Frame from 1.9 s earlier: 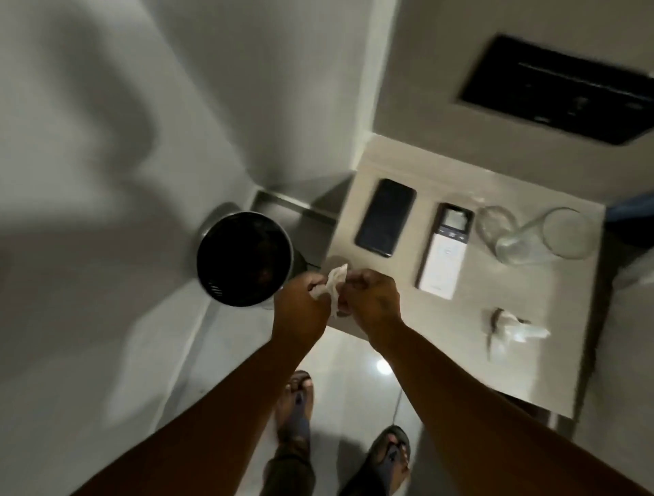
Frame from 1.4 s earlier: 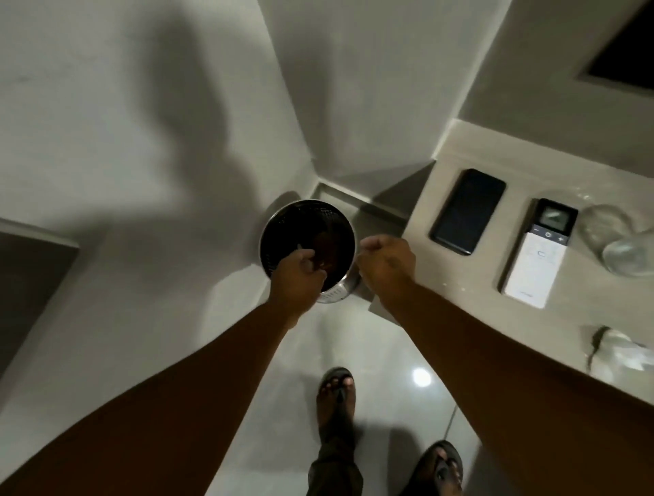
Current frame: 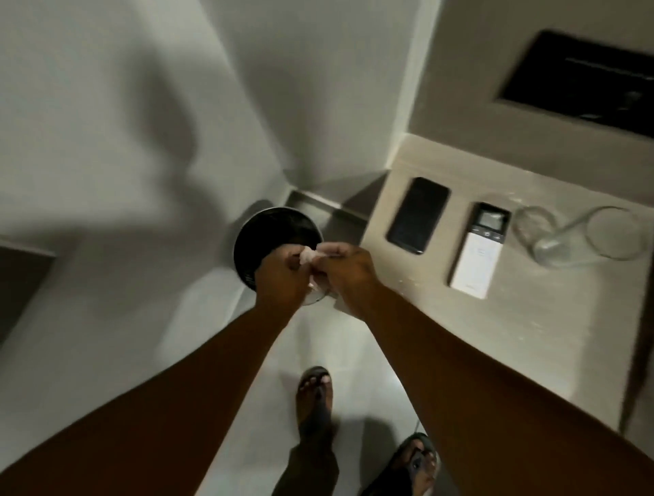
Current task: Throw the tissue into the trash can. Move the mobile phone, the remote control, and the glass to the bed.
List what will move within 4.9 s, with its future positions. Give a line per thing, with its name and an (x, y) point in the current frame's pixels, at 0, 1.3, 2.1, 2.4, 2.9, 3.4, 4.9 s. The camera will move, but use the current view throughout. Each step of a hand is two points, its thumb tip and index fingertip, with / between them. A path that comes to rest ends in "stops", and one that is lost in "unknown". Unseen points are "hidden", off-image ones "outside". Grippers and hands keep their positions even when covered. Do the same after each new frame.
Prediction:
black mobile phone: (418, 215) (466, 257) outside outside stops
white and black remote control: (480, 251) (480, 251) (480, 251) (480, 251) (479, 247) (528, 332) hidden
left hand: (314, 260)/(314, 258) (455, 309)/(447, 260) outside outside (493, 287)/(450, 258) (514, 380)/(493, 321) (556, 281)/(532, 231)
right hand: (308, 259)/(313, 250) (522, 255)/(524, 255) outside outside (490, 263)/(487, 265) (588, 316)/(583, 319) (579, 272)/(582, 268)

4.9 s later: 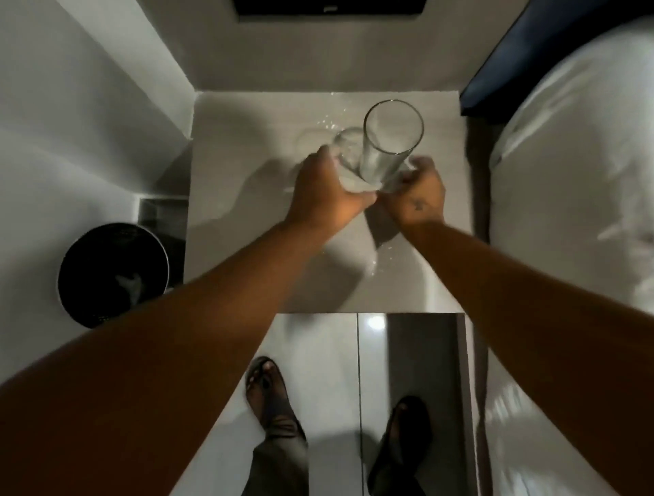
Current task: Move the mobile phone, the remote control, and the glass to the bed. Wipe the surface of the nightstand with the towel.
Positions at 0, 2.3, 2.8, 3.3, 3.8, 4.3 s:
orange-red towel: hidden outside (506, 304) (437, 268) (427, 143) (314, 142)
left hand: (375, 196)/(342, 154) outside (535, 252)/(577, 229) (299, 227)/(280, 194) (291, 227)/(277, 190) (291, 225)/(278, 188)
right hand: (397, 178)/(398, 173) outside (565, 363)/(568, 333) (411, 254)/(437, 217) (402, 115)/(427, 93) (285, 117)/(294, 97)

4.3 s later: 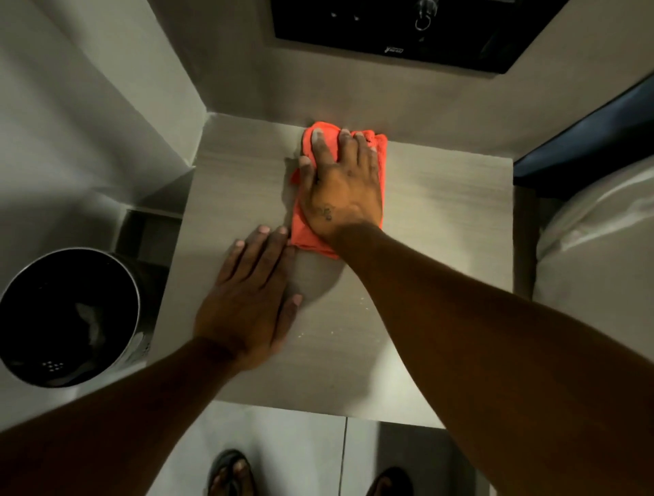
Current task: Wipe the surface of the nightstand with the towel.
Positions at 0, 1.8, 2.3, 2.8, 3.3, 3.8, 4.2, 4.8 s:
orange-red towel: (338, 190) (252, 173) (478, 211) (453, 314) (378, 309) (382, 311) (383, 310) (178, 296)
left hand: (297, 292)/(288, 242) (290, 333)/(296, 289) (290, 333)/(296, 280) (291, 331)/(295, 277) (291, 331)/(293, 275) (307, 326)/(298, 270) (416, 312)/(411, 263) (212, 289)/(201, 246)
right hand: (310, 161)/(323, 137) (222, 153)/(232, 124) (464, 177)/(471, 154) (427, 293)/(444, 254) (350, 288)/(373, 246) (450, 286)/(456, 246) (453, 290)/(457, 246) (447, 290)/(458, 245)

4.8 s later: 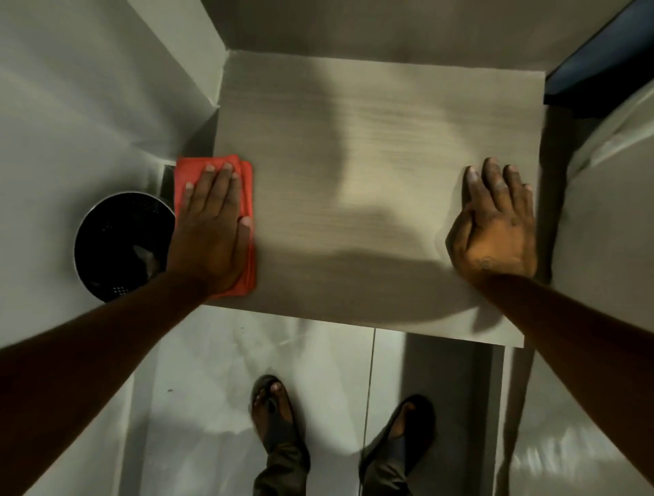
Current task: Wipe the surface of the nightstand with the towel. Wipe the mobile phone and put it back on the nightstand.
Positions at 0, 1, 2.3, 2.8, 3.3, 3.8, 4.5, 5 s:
black mobile phone: hidden hidden outside (637, 308) (273, 230) hidden hidden (264, 163)
orange-red towel: (215, 225) (333, 262) (416, 302) (416, 302) (368, 263) (330, 234) (337, 239) (395, 278)
left hand: (243, 217)/(231, 180) (374, 264)/(364, 217) outside (639, 224)/outside (236, 207)/(299, 213) (317, 235)/(356, 235) (308, 227)/(350, 228) (296, 183)/(260, 165)
right hand: (464, 212)/(478, 168) (468, 212)/(477, 170) outside outside (331, 267)/(353, 226) (314, 206)/(324, 172) (319, 205)/(327, 171) (366, 267)/(390, 231)

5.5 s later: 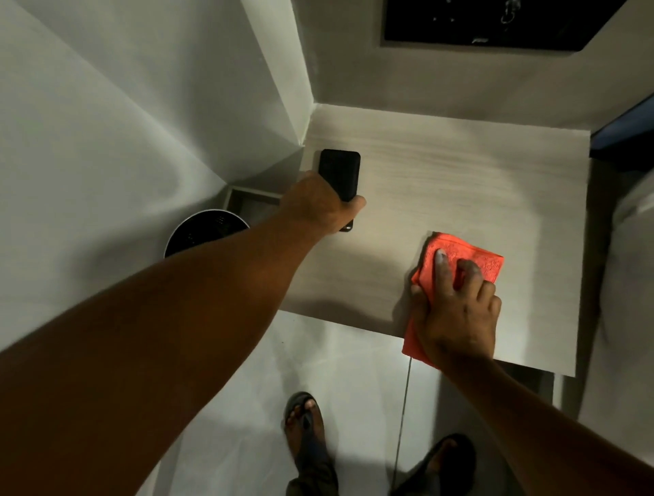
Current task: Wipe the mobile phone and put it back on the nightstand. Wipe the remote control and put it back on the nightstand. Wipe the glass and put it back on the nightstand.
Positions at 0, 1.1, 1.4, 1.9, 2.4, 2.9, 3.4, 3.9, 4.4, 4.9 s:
white and black remote control: hidden outside outside (431, 304) (426, 254) (437, 309) (409, 208) stops
orange-red towel: (452, 297) (462, 309) (462, 309) (462, 309) (418, 307) (447, 246) (487, 294) (488, 301) (500, 304) (500, 304)
left hand: (362, 201)/(322, 182) outside outside (413, 268)/(457, 290) (402, 263)/(434, 273) (420, 269)/(450, 273) (438, 227)/(402, 212) (441, 229)/(390, 219) outside outside
right hand: (420, 287)/(447, 255) outside outside (476, 262)/(484, 256) (413, 302)/(420, 260) (447, 231)/(456, 205) (471, 282)/(493, 253) (483, 272)/(492, 255) outside outside

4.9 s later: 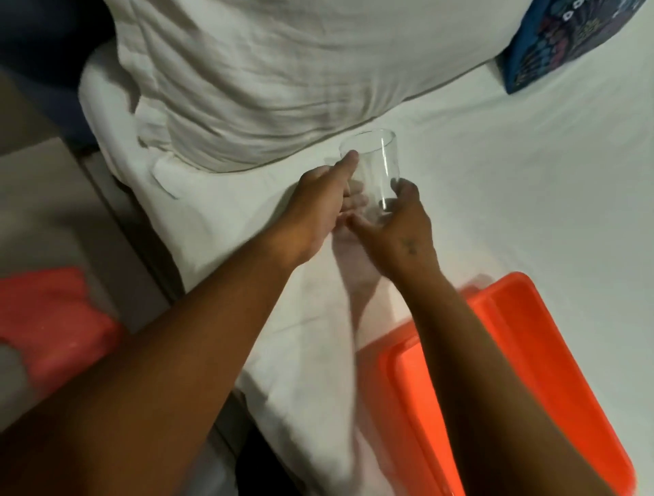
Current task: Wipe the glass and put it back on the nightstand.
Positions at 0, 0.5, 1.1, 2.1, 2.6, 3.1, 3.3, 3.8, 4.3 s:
clear drinking glass: (372, 174) outside hidden outside outside outside outside hidden hidden
orange-red towel: (56, 325) (56, 325) outside hidden hidden outside (6, 305) (414, 308) (474, 353)
left hand: (355, 158)/(361, 183) outside unknown
right hand: (348, 215)/(390, 181) (11, 332)/(34, 290) outside unknown

